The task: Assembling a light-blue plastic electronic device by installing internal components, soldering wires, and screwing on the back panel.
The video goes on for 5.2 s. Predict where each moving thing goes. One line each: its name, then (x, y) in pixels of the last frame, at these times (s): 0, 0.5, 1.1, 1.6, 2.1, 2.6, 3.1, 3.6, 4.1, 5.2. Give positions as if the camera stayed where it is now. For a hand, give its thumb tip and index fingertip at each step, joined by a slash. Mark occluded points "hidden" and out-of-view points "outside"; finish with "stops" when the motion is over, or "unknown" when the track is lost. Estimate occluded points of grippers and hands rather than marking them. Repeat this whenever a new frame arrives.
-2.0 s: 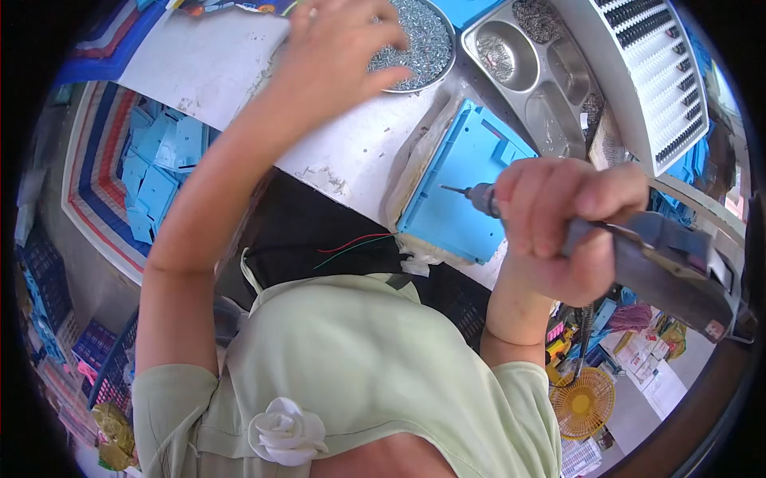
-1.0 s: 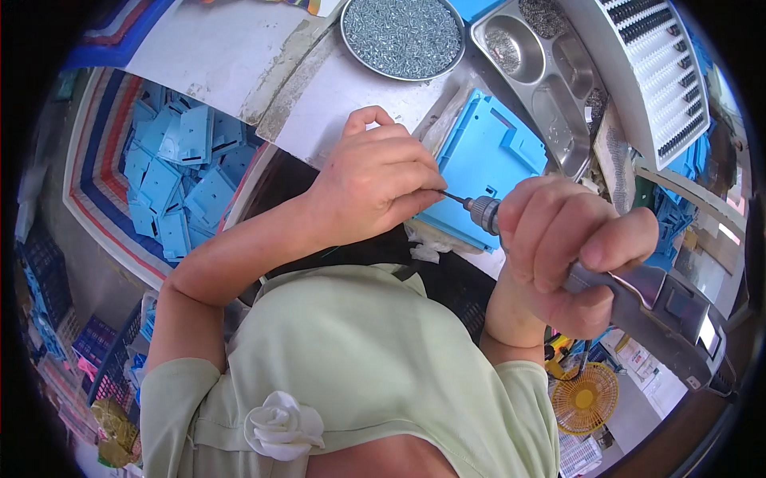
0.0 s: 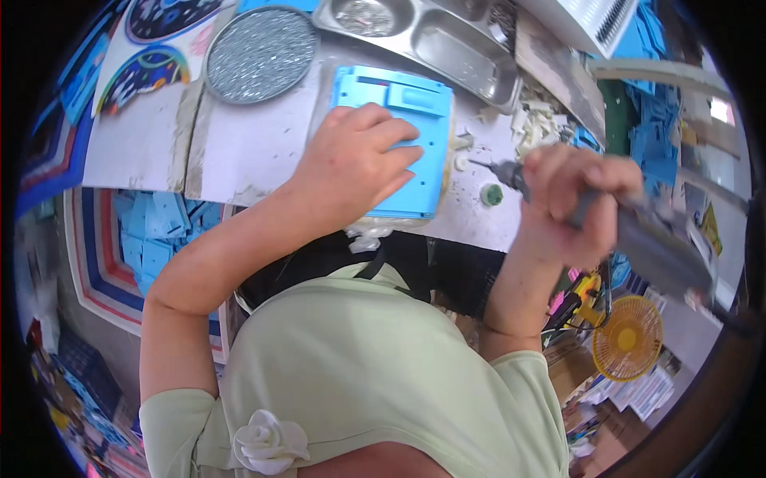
grey electric screwdriver: (616, 227) (595, 226) (653, 213) (626, 136) (624, 155) (605, 20) stops
closed light-blue device with back panel: (393, 141) (390, 147) (144, 202) hidden hidden hidden hidden hidden hidden hidden
open light-blue device with circuit board: hidden hidden hidden hidden hidden outside (397, 144) (384, 147) stops
left hand: (400, 177)/(419, 155) (390, 178)/(408, 157) (105, 210)/(96, 194) (97, 148)/(84, 143) unknown
right hand: (605, 209)/(594, 169) (552, 185)/(546, 173) (683, 226)/(675, 189) (630, 118)/(611, 87) (619, 131)/(623, 97) (429, 102)/(377, 76) (443, 146)/(461, 115) (426, 147)/(432, 137) (443, 172)/(447, 163) (434, 176)/(436, 167)

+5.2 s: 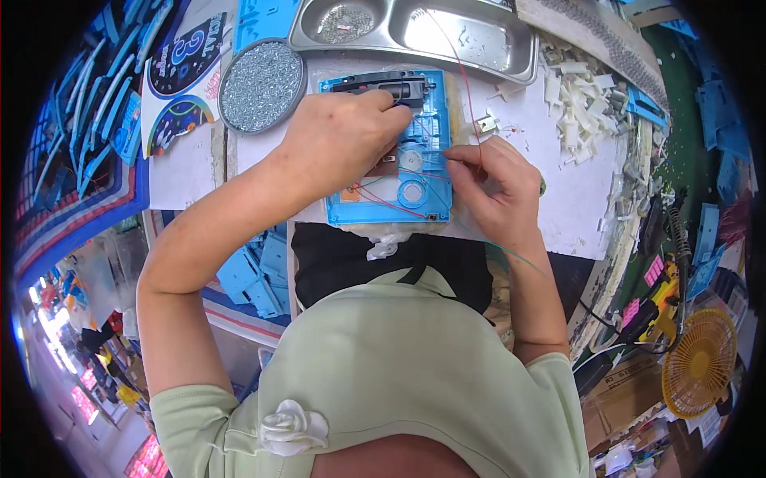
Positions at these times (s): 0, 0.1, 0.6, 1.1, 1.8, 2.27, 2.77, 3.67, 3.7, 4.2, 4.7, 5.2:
small round black speaker: hidden hidden hidden hidden hidden hidden hidden (488, 122) (451, 159) (410, 195) stops
left hand: (391, 131)/(388, 125) (392, 131)/(390, 126) (388, 143)/(399, 131) (364, 162)/(402, 127) (386, 252)/(399, 241) (358, 265)/(348, 260) (353, 232)/(354, 220) (346, 230)/(348, 217) (347, 230)/(350, 216) (347, 229)/(349, 214) (332, 234)/(340, 218) (436, 21)/(437, 16)
right hand: (452, 168)/(451, 157) (451, 167)/(452, 157) (475, 169)/(476, 159) (460, 244)/(452, 226) (416, 249)/(403, 198) (355, 232)/(350, 216) (502, 93)/(508, 78) (583, 52)/(585, 25) (537, 112)/(539, 82) (427, 200)/(423, 188) (531, 118)/(520, 99) (563, 166)/(569, 134)

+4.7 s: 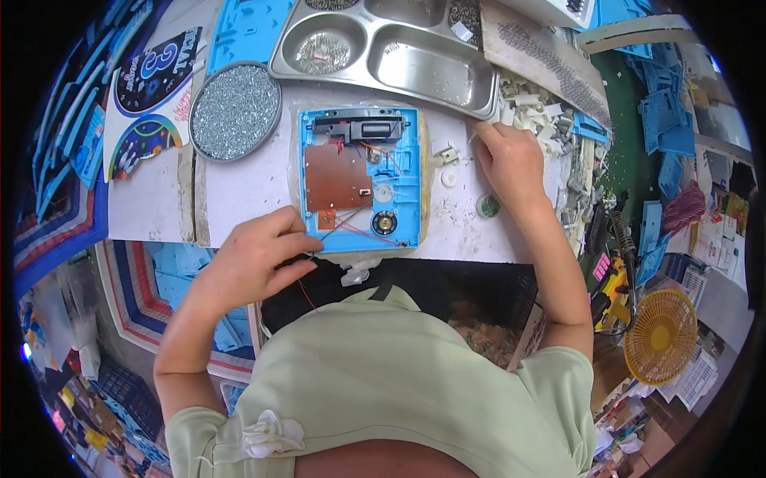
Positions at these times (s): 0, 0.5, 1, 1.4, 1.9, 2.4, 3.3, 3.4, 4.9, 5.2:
white plastic button lever: hidden (519, 184) (409, 243) (403, 270) (473, 273) (474, 264) (410, 198) (405, 197) hidden hidden
small metal coil spring: hidden hidden hidden (375, 263) (449, 276) (448, 266) hidden hidden hidden hidden
small motor with plastic bracket: hidden hidden hidden hidden hidden hidden hidden hidden (473, 175) (488, 207)
left hand: (307, 264)/(315, 247) (403, 54)/(404, 49) (354, 240)/(353, 227) (374, 270)/(372, 254) (395, 181)/(397, 170) (395, 186)/(397, 174) (358, 180)/(354, 176) (358, 180)/(355, 176) (461, 192)/(460, 169) (486, 222)/(481, 202)
right hand: (484, 144)/(475, 127) (515, 187)/(521, 159) (411, 243)/(416, 226) (394, 277)/(391, 255) (466, 300)/(465, 260) (470, 292)/(467, 252) (432, 210)/(426, 189) (428, 210)/(420, 190) (479, 202)/(492, 173) (498, 223)/(504, 204)

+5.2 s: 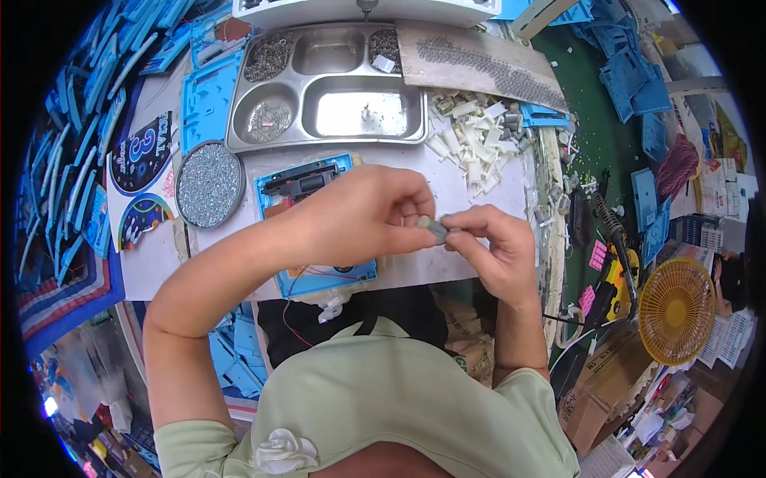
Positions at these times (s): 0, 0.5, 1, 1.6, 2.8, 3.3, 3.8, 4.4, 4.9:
small motor with plastic bracket: (433, 227) (502, 212) (502, 214) (503, 217) (380, 263) (380, 266) (366, 288) (369, 276) (418, 189)
left hand: (430, 242)/(426, 223) (490, 83)/(488, 82) (500, 87)/(501, 83) (528, 83)/(532, 80) (357, 287)/(351, 265) (351, 281)/(347, 268) (343, 290)/(336, 283) (339, 279)/(333, 271) (329, 203)/(333, 182)
right hand: (449, 240)/(451, 221) (509, 222)/(515, 220) (509, 225)/(510, 201) (503, 234)/(508, 202) (377, 284)/(365, 240) (373, 280)/(370, 242) (362, 296)/(350, 279) (374, 281)/(358, 266) (413, 210)/(412, 184)

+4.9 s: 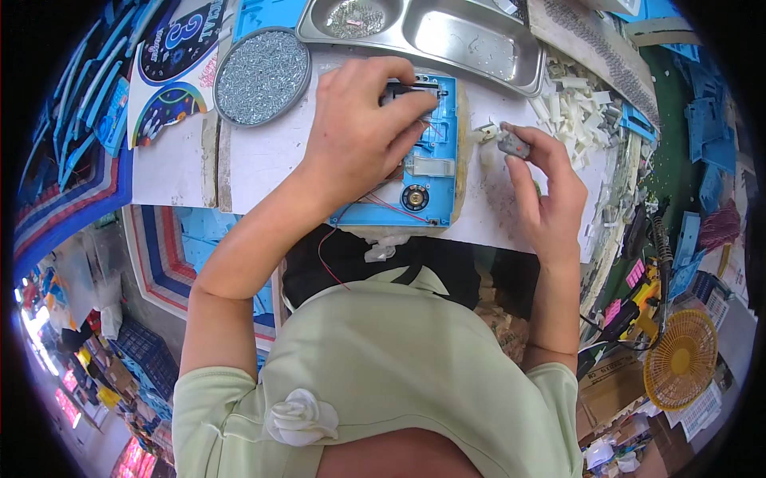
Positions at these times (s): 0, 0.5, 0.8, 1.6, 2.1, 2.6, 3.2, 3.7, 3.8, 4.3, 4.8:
small motor with plastic bracket: (513, 145) (442, 132) stops
black soldering iron: hidden hidden hidden hidden hidden (661, 308) (636, 331) (525, 226) stops
left hand: (411, 127)/(428, 105) (363, 167)/(372, 150) (368, 173)/(381, 154) (332, 127)/(326, 105) (414, 126)/(416, 119) (423, 144)/(430, 133) (411, 145)/(418, 134) stops
right hand: (504, 165)/(514, 138) (451, 144)/(450, 121) (457, 134)/(456, 109) (424, 130)/(424, 120) (473, 136)/(478, 130) (664, 289)/(663, 278) (645, 323)/(649, 315) (500, 214)/(525, 200) (498, 211)/(523, 197) (492, 207)/(517, 193) (500, 210)/(524, 196)

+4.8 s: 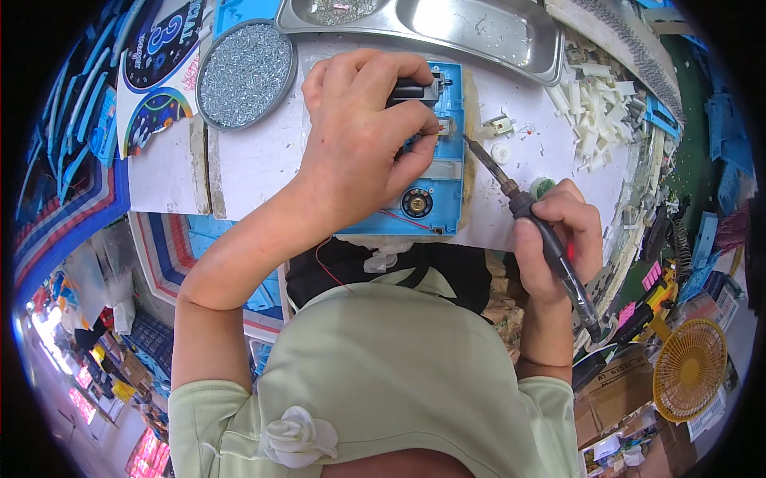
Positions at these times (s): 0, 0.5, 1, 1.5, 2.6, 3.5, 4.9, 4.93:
black soldering iron: (541, 234) (549, 233) (534, 236) (543, 235) hidden (547, 234) (550, 215) (550, 215)

